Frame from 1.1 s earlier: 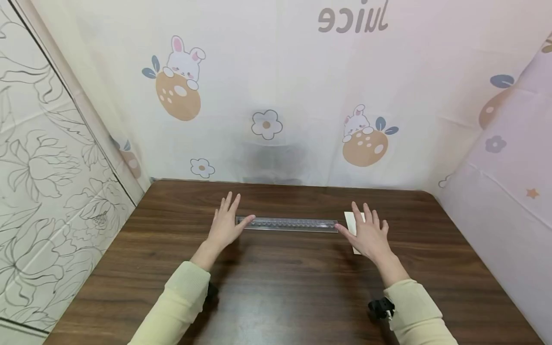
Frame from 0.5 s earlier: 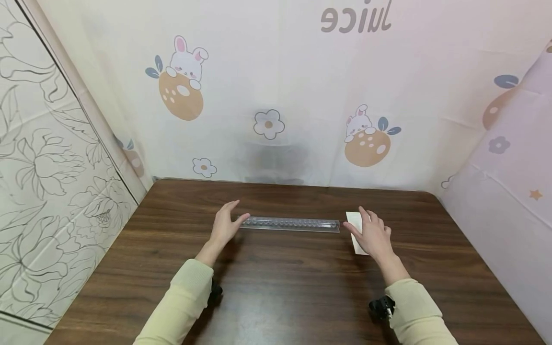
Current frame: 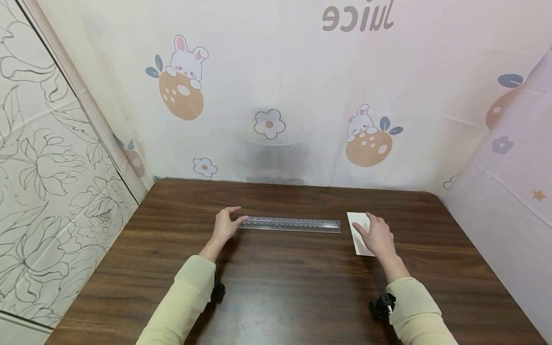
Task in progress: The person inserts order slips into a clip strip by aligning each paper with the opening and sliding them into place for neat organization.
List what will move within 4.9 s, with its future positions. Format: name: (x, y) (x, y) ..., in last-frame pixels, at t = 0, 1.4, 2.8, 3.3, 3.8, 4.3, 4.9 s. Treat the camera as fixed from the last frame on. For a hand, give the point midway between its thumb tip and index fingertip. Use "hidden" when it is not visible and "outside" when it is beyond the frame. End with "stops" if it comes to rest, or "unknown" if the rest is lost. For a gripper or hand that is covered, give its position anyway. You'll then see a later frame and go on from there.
right hand: (371, 219) (379, 233) stops

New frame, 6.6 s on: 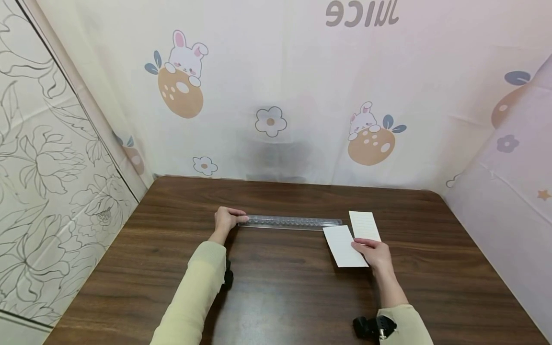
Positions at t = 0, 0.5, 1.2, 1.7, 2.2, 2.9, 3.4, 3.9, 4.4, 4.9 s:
white paper order slip: (345, 245) (340, 248) (335, 244) (334, 242) (332, 240) (328, 244) (325, 243) (321, 243) (318, 243) (314, 242)
right hand: (364, 243) (359, 245) (354, 242) (351, 241) (351, 240) (347, 240) (344, 240) (340, 240) (337, 240) (332, 240)

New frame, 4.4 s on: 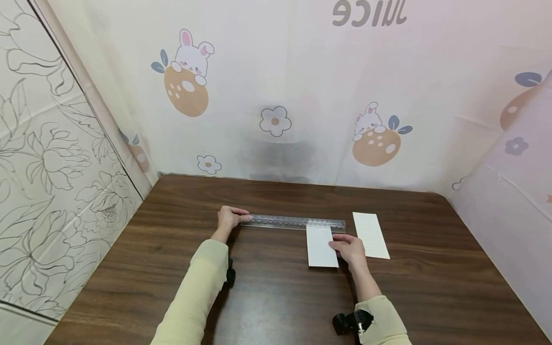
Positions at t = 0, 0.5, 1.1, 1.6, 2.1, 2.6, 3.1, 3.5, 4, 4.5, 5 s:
white paper order slip: (321, 243) (317, 243) (312, 242) (308, 242) (305, 242) (301, 242) (297, 241) (295, 242) (291, 242) (289, 241) (285, 241)
right hand: (340, 241) (336, 241) (331, 240) (327, 240) (324, 240) (320, 239) (316, 239) (313, 239) (309, 238) (307, 239) (304, 238)

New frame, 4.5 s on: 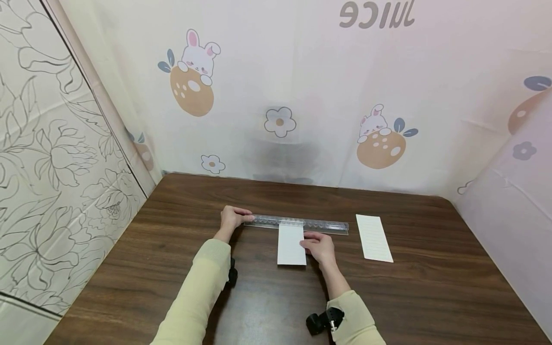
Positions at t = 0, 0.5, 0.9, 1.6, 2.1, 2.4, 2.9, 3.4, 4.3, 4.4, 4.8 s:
white paper order slip: (292, 242) (288, 242) (284, 241) (280, 241) (276, 241) (273, 241) (271, 241) (266, 241) (260, 240) stops
right hand: (310, 240) (306, 240) (303, 239) (298, 239) (295, 239) (293, 238) (289, 238) (284, 238) (278, 237) stops

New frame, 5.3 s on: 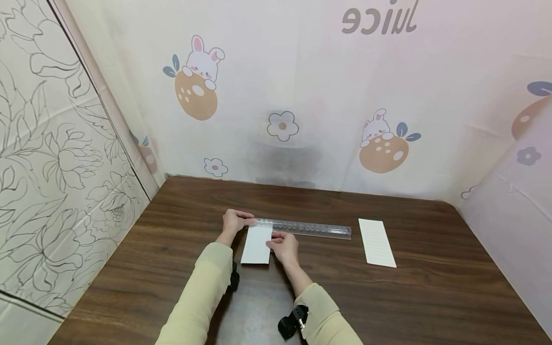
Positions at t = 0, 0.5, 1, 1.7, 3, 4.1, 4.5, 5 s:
right hand: (277, 239) (277, 239) (278, 241) (296, 235) (359, 217) (391, 229) (390, 233) (392, 236)

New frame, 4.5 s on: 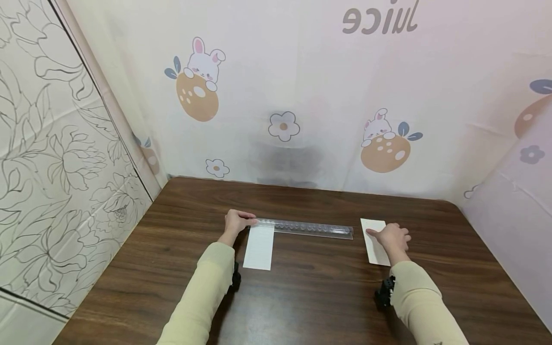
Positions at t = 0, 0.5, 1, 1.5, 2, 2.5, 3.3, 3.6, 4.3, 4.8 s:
white paper order slip: (378, 242) (378, 242) (378, 243) (378, 241) (378, 242) (379, 243) (378, 247) (377, 249) (370, 254) (364, 254)
right hand: (392, 233) (394, 236) (394, 237) (394, 236) (399, 237) (401, 237) (398, 243) (397, 246) (390, 250) (381, 249)

